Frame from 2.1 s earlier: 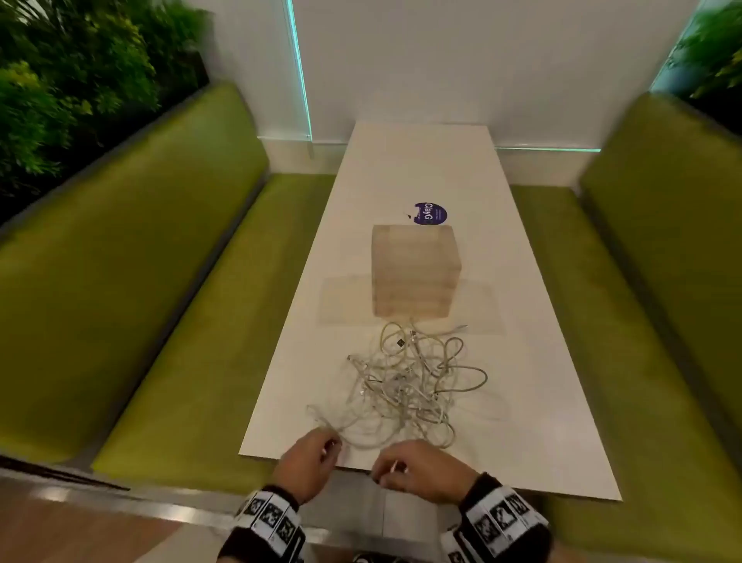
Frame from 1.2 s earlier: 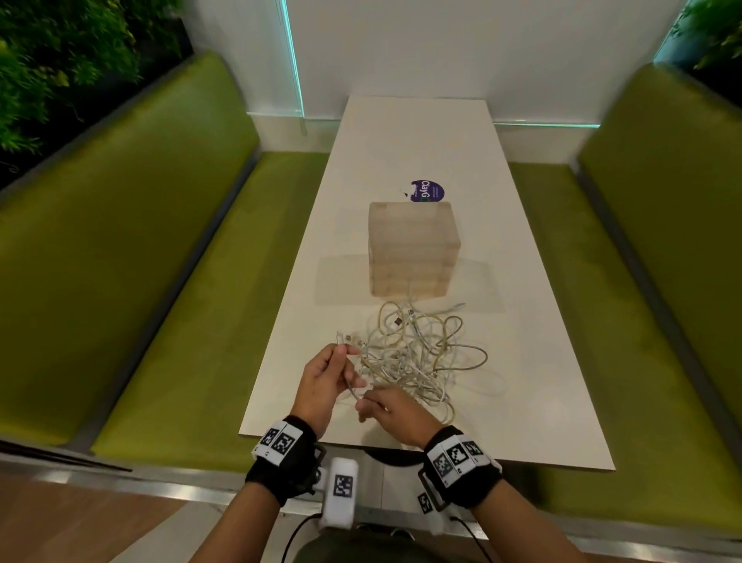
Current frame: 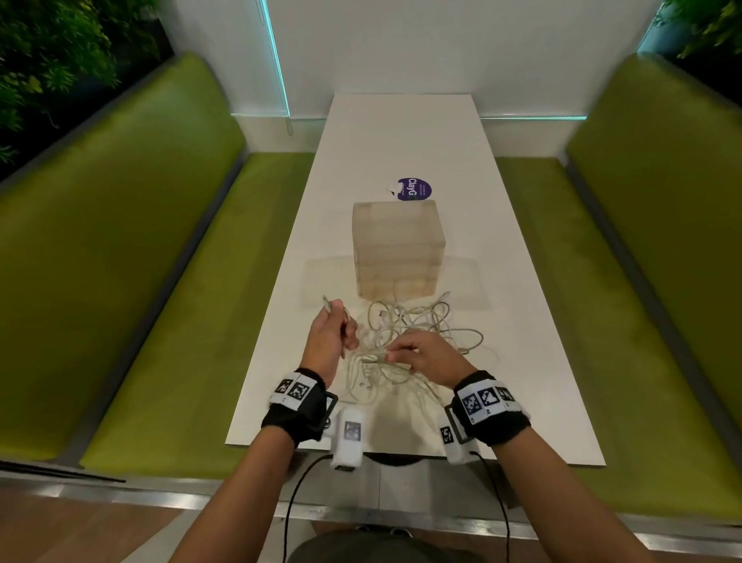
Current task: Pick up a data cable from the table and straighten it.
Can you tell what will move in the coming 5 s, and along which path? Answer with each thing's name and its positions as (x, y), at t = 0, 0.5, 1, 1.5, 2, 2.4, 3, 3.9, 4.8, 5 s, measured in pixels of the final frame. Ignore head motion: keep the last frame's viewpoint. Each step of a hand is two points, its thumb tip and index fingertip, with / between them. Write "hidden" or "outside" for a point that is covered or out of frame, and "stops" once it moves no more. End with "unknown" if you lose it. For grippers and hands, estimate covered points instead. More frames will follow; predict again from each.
white data cable: (351, 342) (381, 332) (391, 328) (340, 303) (406, 339) (347, 301) (399, 316) (393, 333) (353, 331) (347, 367)
tangle of data cables: (406, 346) (410, 346) (420, 340) (414, 347) (426, 345) (416, 346) (436, 344) (432, 356) (423, 357) (422, 361)
left hand: (339, 300)/(347, 319) (386, 332)/(370, 348) (421, 328)/(398, 335) (338, 281)/(342, 299) (413, 346)/(402, 350) (354, 294)/(347, 311) (408, 321)/(401, 336) (404, 334)/(391, 349) (355, 334)/(349, 352) (362, 363)/(352, 379)
right hand: (388, 354)/(386, 356) (403, 341)/(402, 349) (397, 353)/(390, 355) (430, 343)/(412, 351) (411, 343)/(400, 348) (426, 336)/(415, 348) (410, 347)/(405, 357) (431, 348)/(421, 350) (427, 344)/(421, 339) (427, 354)/(417, 344)

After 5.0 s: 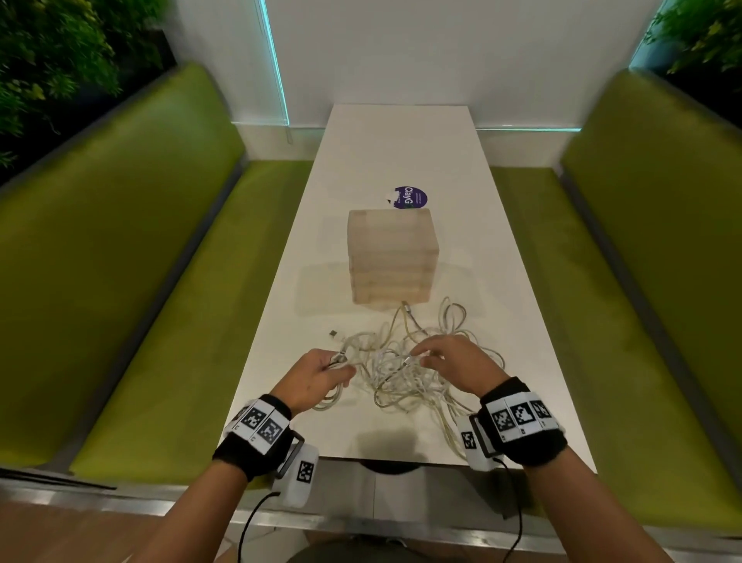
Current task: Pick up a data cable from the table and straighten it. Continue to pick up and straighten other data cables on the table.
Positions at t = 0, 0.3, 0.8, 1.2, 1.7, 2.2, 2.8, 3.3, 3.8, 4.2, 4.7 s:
white data cable: (340, 371) (365, 406) (343, 438) (290, 426) (325, 431) (310, 415) (349, 409) (353, 409) (318, 402) (364, 346) (327, 387)
thin white data cable: hidden hidden hidden (343, 379) (343, 379) (359, 368) (359, 369) (356, 365) (353, 372) (376, 349) (348, 322)
tangle of data cables: (412, 366) (423, 372) (423, 372) (423, 372) (423, 372) (423, 372) (423, 372) (423, 372) (439, 363) (446, 355) (437, 349)
left hand: (355, 368)/(344, 384) (372, 422)/(366, 428) (319, 372)/(335, 386) (285, 344)/(297, 347) (292, 347)/(301, 366) (310, 357)/(332, 363) (350, 345)/(358, 338) (341, 337)/(356, 345) (333, 322)/(342, 339) (382, 335)/(377, 355) (331, 302)/(337, 317)
right hand: (420, 359)/(410, 350) (375, 408)/(359, 384) (395, 447)/(385, 457) (398, 495)/(398, 491) (360, 388)/(351, 382) (382, 392)/(372, 382) (371, 376)/(358, 373) (364, 372)/(366, 371) (388, 339)/(397, 359) (381, 338)/(389, 357) (392, 344)/(397, 344)

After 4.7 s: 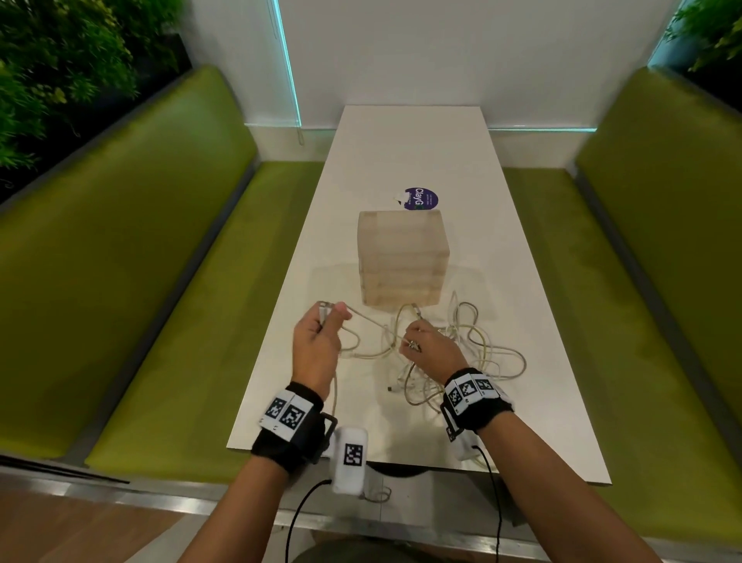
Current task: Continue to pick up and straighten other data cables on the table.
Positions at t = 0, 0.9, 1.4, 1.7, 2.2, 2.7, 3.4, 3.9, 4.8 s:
white data cable: (335, 389) (336, 484) (358, 486) (352, 492) (333, 494) (334, 486) (359, 499) (361, 491) (336, 492)
thin white data cable: (357, 324) (391, 347) (344, 316) (389, 342) (357, 334) (373, 333) (386, 339) (366, 332) (328, 319)
tangle of data cables: (446, 354) (448, 351) (444, 347) (442, 348) (443, 347) (442, 347) (448, 346) (447, 340) (447, 336)
left hand: (340, 304)/(347, 319) (392, 344)/(382, 349) (327, 303)/(322, 324) (408, 346)/(388, 352) (353, 322)/(341, 338) (378, 332)/(362, 347) (382, 343)/(379, 351) (358, 331)/(356, 344) (314, 316)/(317, 325)
right hand: (402, 346)/(406, 347) (397, 346)/(398, 348) (407, 341)/(409, 346) (402, 349)/(397, 348) (409, 345)/(411, 341) (396, 348)/(398, 343) (394, 347)/(401, 340) (397, 350)/(391, 332) (434, 337)/(430, 335)

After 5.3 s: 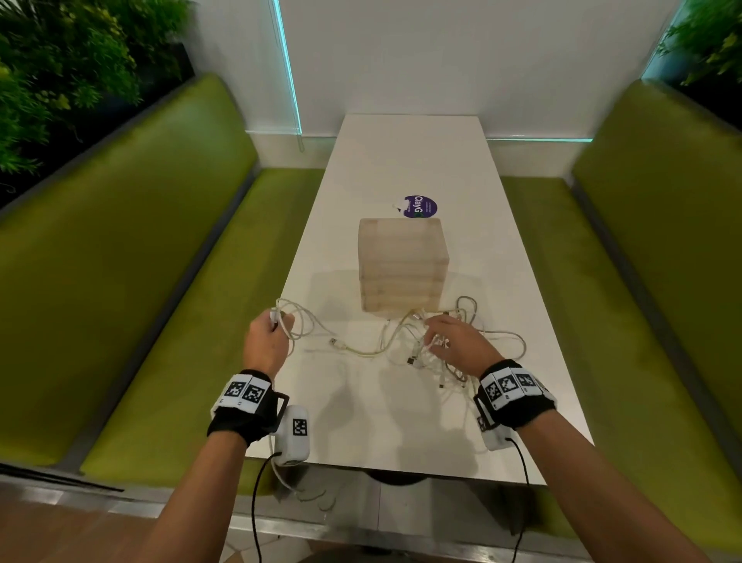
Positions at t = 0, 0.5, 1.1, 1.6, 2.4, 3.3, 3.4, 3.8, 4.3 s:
white data cable: (296, 488) (299, 462) (305, 428) (333, 420) (336, 420) (367, 409) (371, 407) (374, 405) (361, 395)
thin white data cable: (299, 323) (363, 369) (372, 427) (369, 430) (369, 430) (384, 412) (388, 410) (386, 408) (366, 395)
white data cable: hidden hidden hidden hidden (423, 388) (409, 350) (403, 355) (393, 373) (376, 345)
left hand: (288, 317)/(287, 329) (357, 365)/(349, 375) (330, 394)/(341, 354) (344, 334)/(353, 353) (336, 335)/(342, 357) (375, 339)/(389, 352) (378, 338)/(391, 345) (378, 340)/(394, 341) (346, 320)/(358, 327)
right hand: (434, 346)/(428, 345) (372, 374)/(361, 317) (393, 433)/(393, 435) (407, 492)/(394, 475) (431, 410)/(426, 412) (418, 358)/(407, 357) (419, 374)/(405, 377) (403, 398)/(410, 404) (413, 382)/(425, 385)

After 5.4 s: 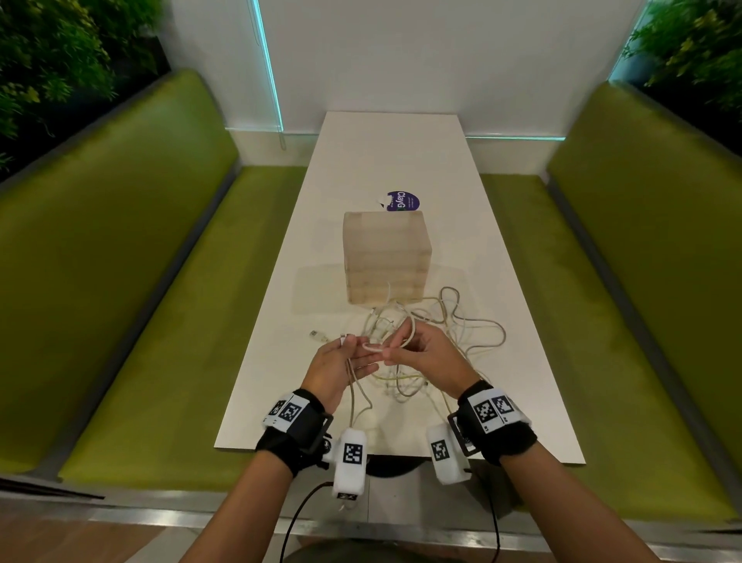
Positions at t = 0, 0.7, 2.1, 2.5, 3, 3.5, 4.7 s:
white data cable: (351, 397) (339, 378) (348, 386) (320, 386) (325, 402) (326, 401) (347, 402)
thin white data cable: (366, 400) (344, 381) (350, 390) (327, 377) (331, 395) (332, 391) (355, 397)
white data cable: (392, 337) (358, 381) (351, 344) (346, 354) (358, 347) (350, 336) (349, 337)
left hand: (354, 335)/(371, 344) (310, 318)/(325, 314) (327, 307)/(344, 312) (301, 296)/(320, 307) (367, 335)/(355, 352) (346, 325)/(343, 342) (347, 315)/(361, 339)
right hand: (386, 354)/(393, 348) (398, 416)/(403, 408) (351, 370)/(363, 381) (379, 339)/(380, 357) (367, 352)/(376, 346) (376, 333)/(373, 346) (366, 328)/(375, 331)

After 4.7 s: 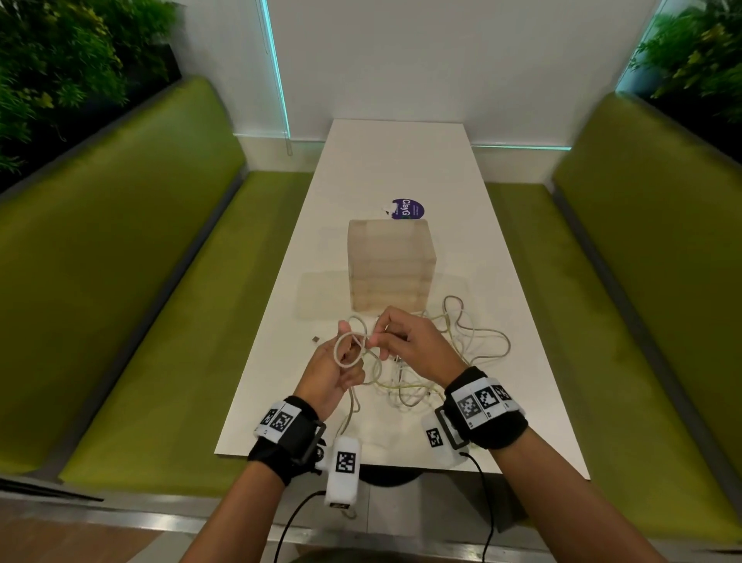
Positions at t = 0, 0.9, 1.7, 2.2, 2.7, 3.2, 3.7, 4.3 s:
white data cable: (349, 412) (342, 405) (327, 386) (342, 403) (335, 388) (332, 424) (319, 407) (326, 422)
thin white data cable: (357, 406) (348, 400) (333, 384) (350, 393) (341, 379) (354, 443) (325, 403) (333, 413)
white data cable: (352, 346) (356, 339) (327, 330) (384, 336) (362, 314) (383, 384) (374, 431) (364, 452)
left hand: (351, 324)/(364, 348) (363, 337)/(358, 357) (320, 314)/(326, 322) (375, 328)/(371, 349) (356, 315)/(350, 327) (382, 396)/(374, 404) (335, 335)/(344, 337) (348, 351)/(348, 356)
right hand: (369, 337)/(378, 340) (381, 356)/(378, 362) (405, 348)/(402, 360) (392, 342)/(391, 351) (397, 338)/(396, 351) (387, 374)/(368, 338) (396, 421)/(394, 414) (393, 535)/(377, 489)

